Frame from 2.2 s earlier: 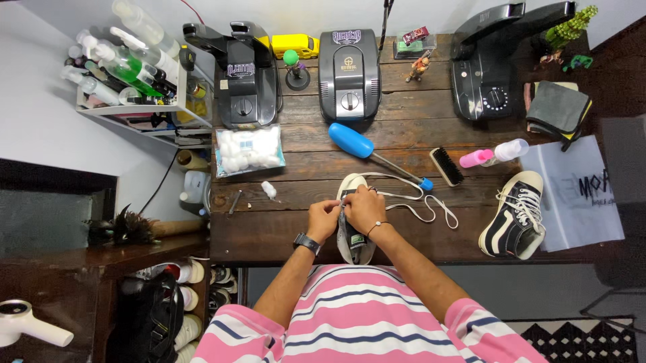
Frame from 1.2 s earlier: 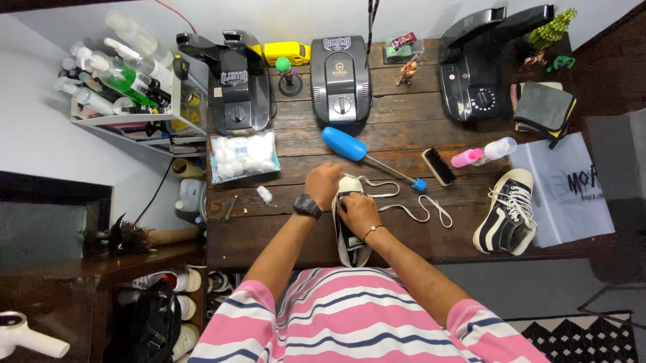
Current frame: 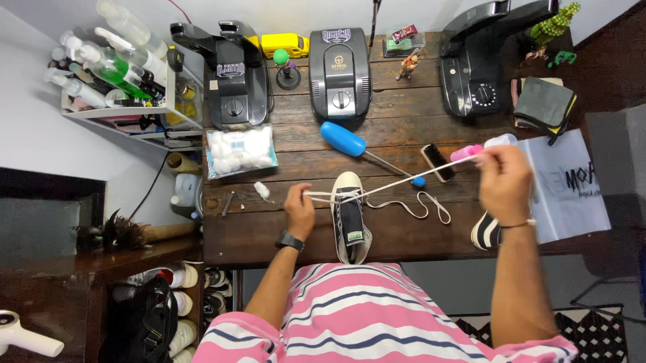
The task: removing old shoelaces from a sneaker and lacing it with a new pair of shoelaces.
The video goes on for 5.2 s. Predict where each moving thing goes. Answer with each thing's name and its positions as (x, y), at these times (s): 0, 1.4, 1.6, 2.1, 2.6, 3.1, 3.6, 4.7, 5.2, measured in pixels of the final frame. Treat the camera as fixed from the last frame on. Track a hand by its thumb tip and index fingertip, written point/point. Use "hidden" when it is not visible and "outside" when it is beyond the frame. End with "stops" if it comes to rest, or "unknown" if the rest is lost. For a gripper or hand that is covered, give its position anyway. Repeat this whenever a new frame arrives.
white shoelace: (371, 193) (361, 196) (358, 206) (370, 192) (358, 210) (374, 194) (366, 184) (323, 188) (319, 186)
left hand: (304, 193)/(311, 186) (351, 207)/(342, 186) (353, 210)/(350, 198) (370, 233)/(362, 236) (332, 209)/(324, 223) (369, 201)/(367, 197) (321, 172)/(323, 185) (355, 203)/(357, 199) (360, 205)/(358, 201)
right hand: (481, 153)/(483, 157) (359, 192)/(357, 197) (363, 209)/(367, 215) (351, 197)/(357, 195) (361, 179)/(362, 192) (384, 180)/(386, 198) (432, 196)/(432, 194) (365, 197)/(372, 191) (367, 201)/(371, 195)

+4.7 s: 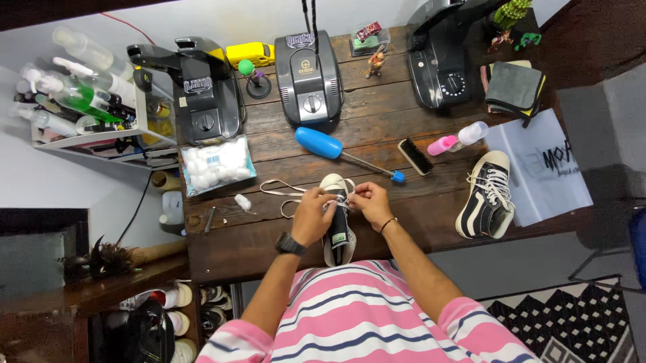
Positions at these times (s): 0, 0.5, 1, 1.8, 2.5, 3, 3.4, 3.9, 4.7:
white shoelace: (303, 192) (299, 190) (299, 191) (300, 193) (313, 207) (335, 201) (332, 201) (328, 207) (320, 216)
left hand: (334, 203)/(336, 199) (341, 204)/(339, 201) (342, 205)/(343, 201) (336, 205)/(329, 200) (274, 214)/(272, 203) (333, 201)/(330, 200) (322, 210)/(319, 210) (317, 207)/(319, 207) (307, 213)/(310, 210)
right hand: (347, 195)/(354, 189) (349, 199)/(353, 193) (350, 200)/(351, 194) (348, 201)/(351, 199) (346, 203)/(351, 200) (346, 191)/(345, 188) (357, 186)/(356, 184) (345, 200)/(330, 193) (320, 208)/(322, 206)

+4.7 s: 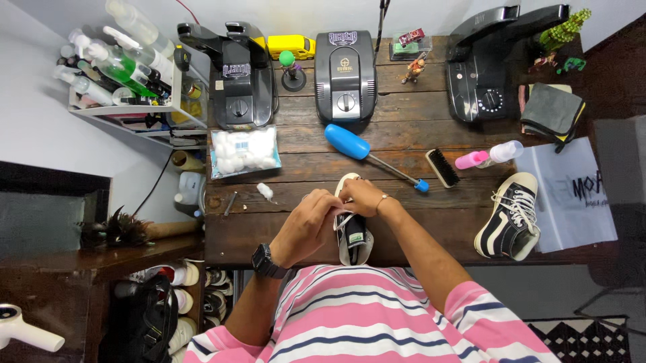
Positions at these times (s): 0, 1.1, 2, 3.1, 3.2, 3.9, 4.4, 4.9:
white shoelace: (344, 215) (355, 200) (370, 197) (392, 201) (392, 202) (392, 201) (391, 201) (373, 201)
left hand: (339, 209)/(342, 207) (340, 203)/(347, 196) (321, 210)/(322, 207) (335, 205)/(330, 198) (336, 206)/(331, 199) (335, 210)/(332, 203) (337, 213)/(331, 192) (342, 213)/(340, 193)
right hand: (342, 207)/(344, 206) (363, 189)/(353, 196) (417, 172)/(413, 191) (349, 213)/(349, 211) (346, 213)/(348, 211) (344, 218)/(345, 210) (341, 214)/(344, 212) (404, 187)/(401, 187)

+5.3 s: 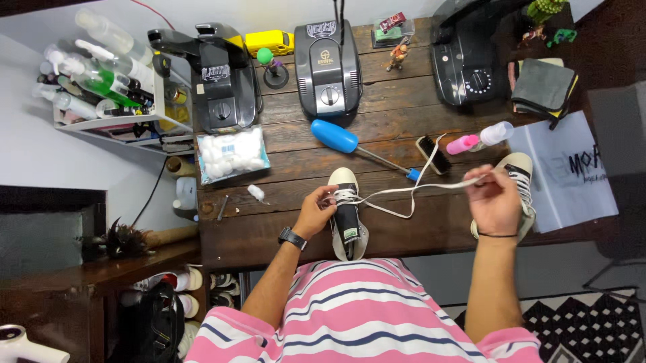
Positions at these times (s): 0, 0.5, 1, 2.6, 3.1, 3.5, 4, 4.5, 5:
white shoelace: (389, 194) (344, 197) (366, 196) (342, 202) (350, 200) (348, 197) (344, 193) (355, 185) (349, 191)
left hand: (334, 206)/(337, 188) (330, 202)/(336, 189) (340, 205)/(338, 189) (311, 333)/(324, 328) unknown
right hand: (491, 175)/(492, 176) (353, 204)/(353, 201) (395, 186)/(397, 186) (359, 189)/(357, 197) (378, 177)/(372, 180) (361, 184)/(357, 183) (350, 188)/(358, 198) (402, 192)/(401, 187) (419, 205)/(419, 201)

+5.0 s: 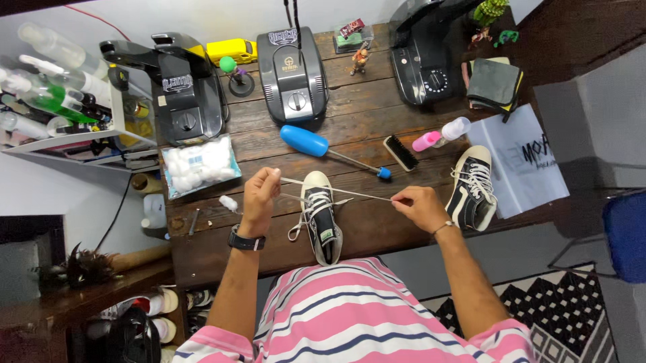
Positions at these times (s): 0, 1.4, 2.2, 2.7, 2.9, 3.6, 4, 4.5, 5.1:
white shoelace: (325, 196) (298, 188) (297, 187) (298, 186) (322, 199) (296, 206) (316, 201) (311, 207) (302, 213)
left hand: (279, 170)/(278, 185) (329, 207)/(326, 205) (331, 208)/(328, 207) (329, 205)/(327, 206) (318, 203)/(316, 204) (210, 206)/(207, 203) (319, 208)/(320, 206) (305, 203)/(311, 207) (294, 208)/(298, 202)
right hand: (393, 203)/(393, 200) (338, 201)/(339, 199) (336, 204)/(340, 198) (331, 204)/(334, 198) (329, 209)/(334, 204) (331, 212)/(330, 203) (330, 213)/(325, 194) (333, 213)/(317, 196) (305, 212)/(311, 211)

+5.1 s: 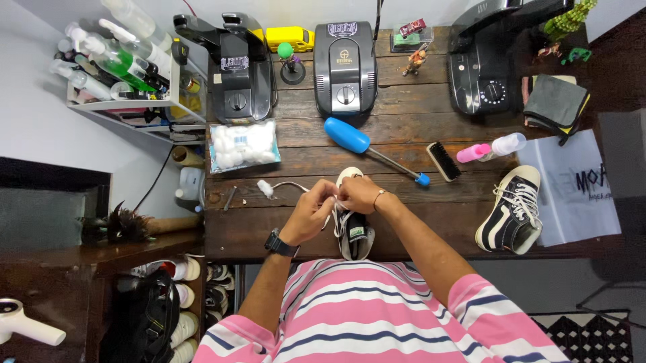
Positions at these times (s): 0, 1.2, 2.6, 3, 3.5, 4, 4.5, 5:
white shoelace: (336, 205) (360, 187) (368, 197) (372, 192) (376, 196) (393, 205) stops
left hand: (332, 198)/(337, 193) (343, 193)/(346, 183) (360, 194)/(367, 189) (327, 201)/(330, 195) (333, 207)/(334, 202) (340, 207)/(337, 203) (344, 209)/(342, 210) (345, 212)/(346, 205)
right hand: (337, 205)/(343, 204) (378, 170)/(373, 183) (370, 179)/(371, 195) (418, 165)/(412, 181) (418, 187)/(428, 180) (349, 217)/(350, 209) (344, 213)/(346, 208) (345, 211)/(348, 211)

